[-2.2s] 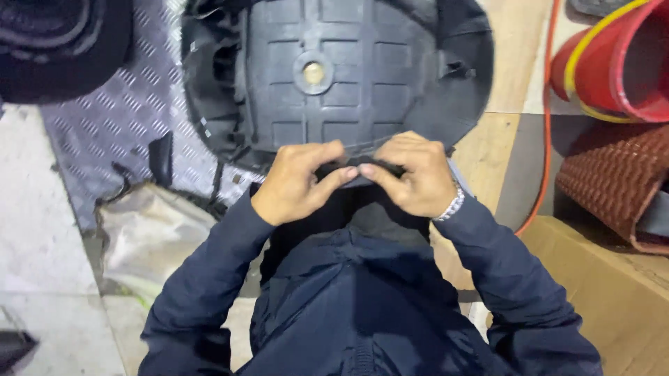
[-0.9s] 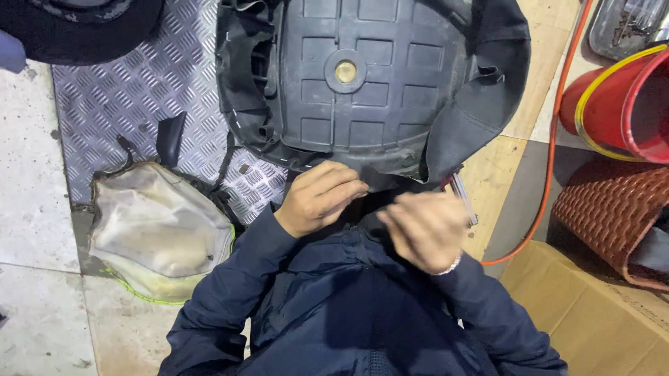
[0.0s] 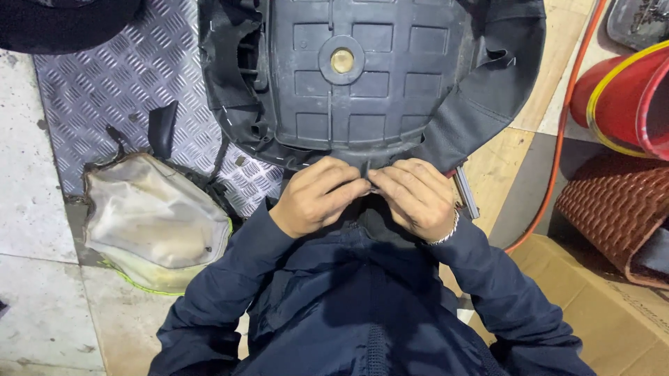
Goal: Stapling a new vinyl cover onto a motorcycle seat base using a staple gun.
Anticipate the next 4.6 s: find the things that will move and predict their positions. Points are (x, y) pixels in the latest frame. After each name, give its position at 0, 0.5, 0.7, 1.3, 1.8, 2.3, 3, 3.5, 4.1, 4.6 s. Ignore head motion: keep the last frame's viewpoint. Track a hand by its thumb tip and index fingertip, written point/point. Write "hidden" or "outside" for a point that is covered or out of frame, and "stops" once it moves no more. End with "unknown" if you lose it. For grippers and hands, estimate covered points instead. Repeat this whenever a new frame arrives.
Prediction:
motorcycle seat with black vinyl cover: (366, 63) (361, 54) (348, 41) (326, 38) (311, 50) (317, 53) (316, 60) (319, 62) (326, 61) (326, 71)
red pneumatic staple gun: (462, 192) (462, 192) (462, 192) (453, 186) (491, 191) (457, 178) (452, 169) (451, 173) (441, 162) (436, 145)
left hand: (357, 191)/(373, 182) (358, 189)/(384, 174) (383, 163)/(402, 151) (398, 141)/(408, 122) (374, 158)/(395, 129) (384, 151)/(402, 138) (390, 138)/(400, 136) (390, 124)/(389, 131) (398, 115)/(397, 108) (408, 101)/(401, 107)
right hand: (379, 182)/(370, 173) (383, 172)/(382, 165) (400, 153)/(396, 144) (432, 204)/(455, 183) (468, 204)/(486, 192) (441, 193)/(447, 201) (442, 187)/(454, 192) (437, 182)/(449, 192) (439, 188)/(445, 173) (437, 173)/(443, 158)

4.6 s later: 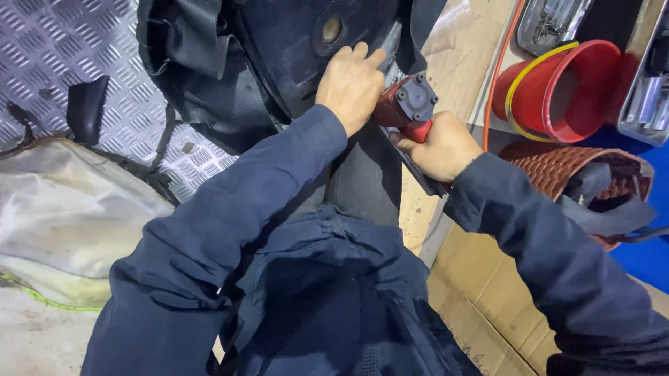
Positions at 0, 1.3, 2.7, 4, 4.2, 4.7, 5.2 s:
motorcycle seat with black vinyl cover: (300, 44) (305, 35) (353, 3) (378, 25) (373, 22) (364, 29) (360, 28)
red pneumatic staple gun: (406, 112) (414, 101) (446, 184) stops
left hand: (375, 80)/(368, 85) (375, 80)/(368, 85) (372, 97)/(374, 88) (250, 83)/(265, 80) (229, 86)/(245, 86) (309, 130)/(308, 129) (372, 152)/(374, 121)
right hand: (403, 142)/(405, 131) (413, 131)/(424, 133) (397, 100)/(398, 77) (389, 128)/(393, 120) (389, 123)/(392, 117) (375, 131)/(378, 124) (372, 124)/(374, 120)

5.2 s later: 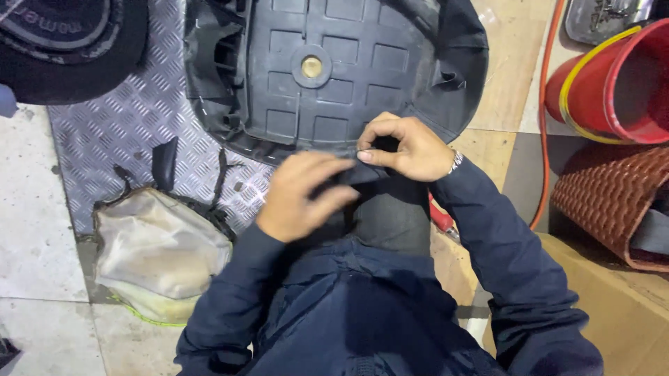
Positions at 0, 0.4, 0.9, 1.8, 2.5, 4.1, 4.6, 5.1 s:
motorcycle seat with black vinyl cover: (334, 71) (335, 76) (342, 78) (347, 78) (328, 76) (378, 33) (420, 37) (392, 28)
left hand: (355, 192)/(352, 161) (339, 192)/(329, 170) (348, 164)/(338, 167) (325, 183)/(330, 180) (321, 188)/(330, 179) (359, 14)/(349, 16) outside (444, 44)/(408, 48)
right hand: (363, 159)/(365, 154) (366, 161)/(376, 156) (356, 160)/(362, 161) (356, 159)/(371, 162) (372, 186)/(358, 175) (382, 31)/(384, 3) unknown

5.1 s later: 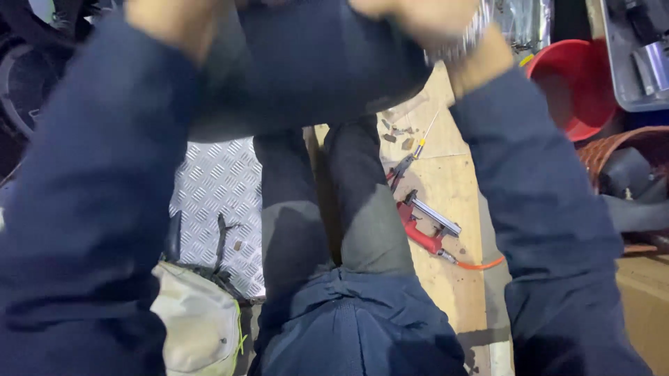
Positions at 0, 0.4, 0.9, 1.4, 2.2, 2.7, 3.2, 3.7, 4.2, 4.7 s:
motorcycle seat with black vinyl cover: (308, 63) (302, 122) (295, 124) (282, 130) (274, 134) (271, 135) (296, 124) (285, 131) (279, 135) (270, 132)
red pneumatic staple gun: (424, 223) (424, 223) (424, 223) (420, 213) (364, 193) (434, 204) (429, 203) (426, 223) (358, 202) (398, 203)
left hand: (347, 67)/(321, 75) (336, 211)/(337, 201) (337, 207)/(343, 198) (330, 208)/(338, 195) (322, 205)/(328, 194) (317, 207)/(327, 195) (326, 219)/(317, 210) (317, 218)/(323, 207) stops
right hand: (363, 2)/outside (354, 195)/(352, 194) (364, 195)/(357, 185) (404, 236)/(417, 207) (356, 220)/(379, 227) (416, 223)/(427, 217) (427, 222)/(436, 205) (413, 244)/(422, 230) (352, 223)/(367, 222) (384, 224)/(403, 214)

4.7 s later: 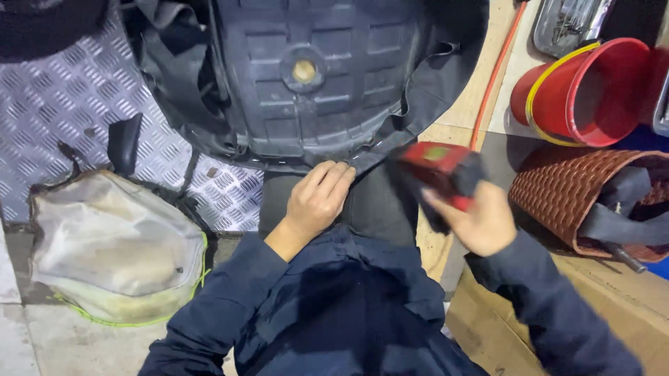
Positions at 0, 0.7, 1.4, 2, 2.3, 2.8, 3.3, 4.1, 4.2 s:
motorcycle seat with black vinyl cover: (316, 63) (313, 65) (360, 67) (379, 60) (405, 66) (503, 117) (374, 96) (369, 77) (365, 74)
red pneumatic staple gun: (439, 175) (432, 198) stops
left hand: (351, 175)/(355, 166) (277, 171)/(289, 172) (354, 185)/(356, 185) (390, 196)/(393, 181) (425, 191)/(420, 184) outside/(433, 29) (276, 102)/(261, 114) (356, 189)/(357, 187) (362, 190)/(360, 190)
right hand: (418, 194)/(438, 187) (410, 188)/(453, 165) (384, 190)/(379, 188) (396, 191)/(391, 186) (426, 198)/(433, 183) (515, 192)/(625, 59) (436, 186)/(413, 162) (401, 183)/(399, 175) (398, 181)/(402, 178)

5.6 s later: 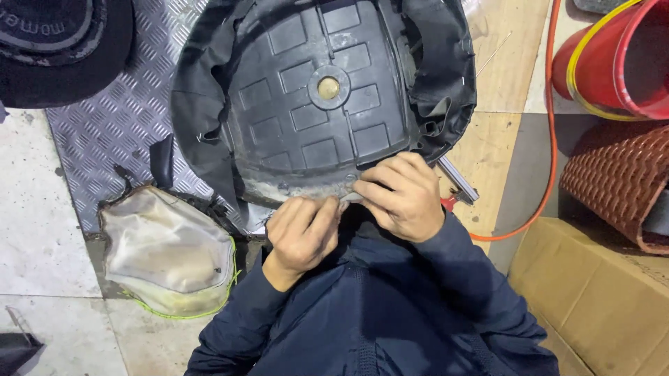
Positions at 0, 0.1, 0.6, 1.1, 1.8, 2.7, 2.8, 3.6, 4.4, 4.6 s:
motorcycle seat with black vinyl cover: (319, 92) (319, 91) (327, 83) (326, 81) (322, 78) (321, 84) (323, 83) (321, 85) (312, 80) (307, 80)
red pneumatic staple gun: (454, 186) (454, 186) (454, 186) (454, 186) (454, 186) (454, 186) (454, 186) (454, 186) (445, 177) (441, 179)
left hand: (336, 208)/(338, 199) (333, 199)/(335, 196) (331, 181)/(330, 169) (335, 190)/(339, 192) (325, 207)/(336, 191) (313, 186)/(308, 187) (315, 187)/(310, 186) (318, 209)/(336, 196) (340, 200)/(348, 183) (342, 195)/(349, 185)
right hand: (353, 190)/(355, 188) (350, 186)/(351, 188) (344, 176)/(352, 179) (343, 177)/(350, 170) (347, 189)/(336, 187) (337, 193)/(323, 193) (340, 190)/(322, 195) (332, 190)/(329, 187) (426, 184)/(438, 166) (418, 189)/(436, 170)

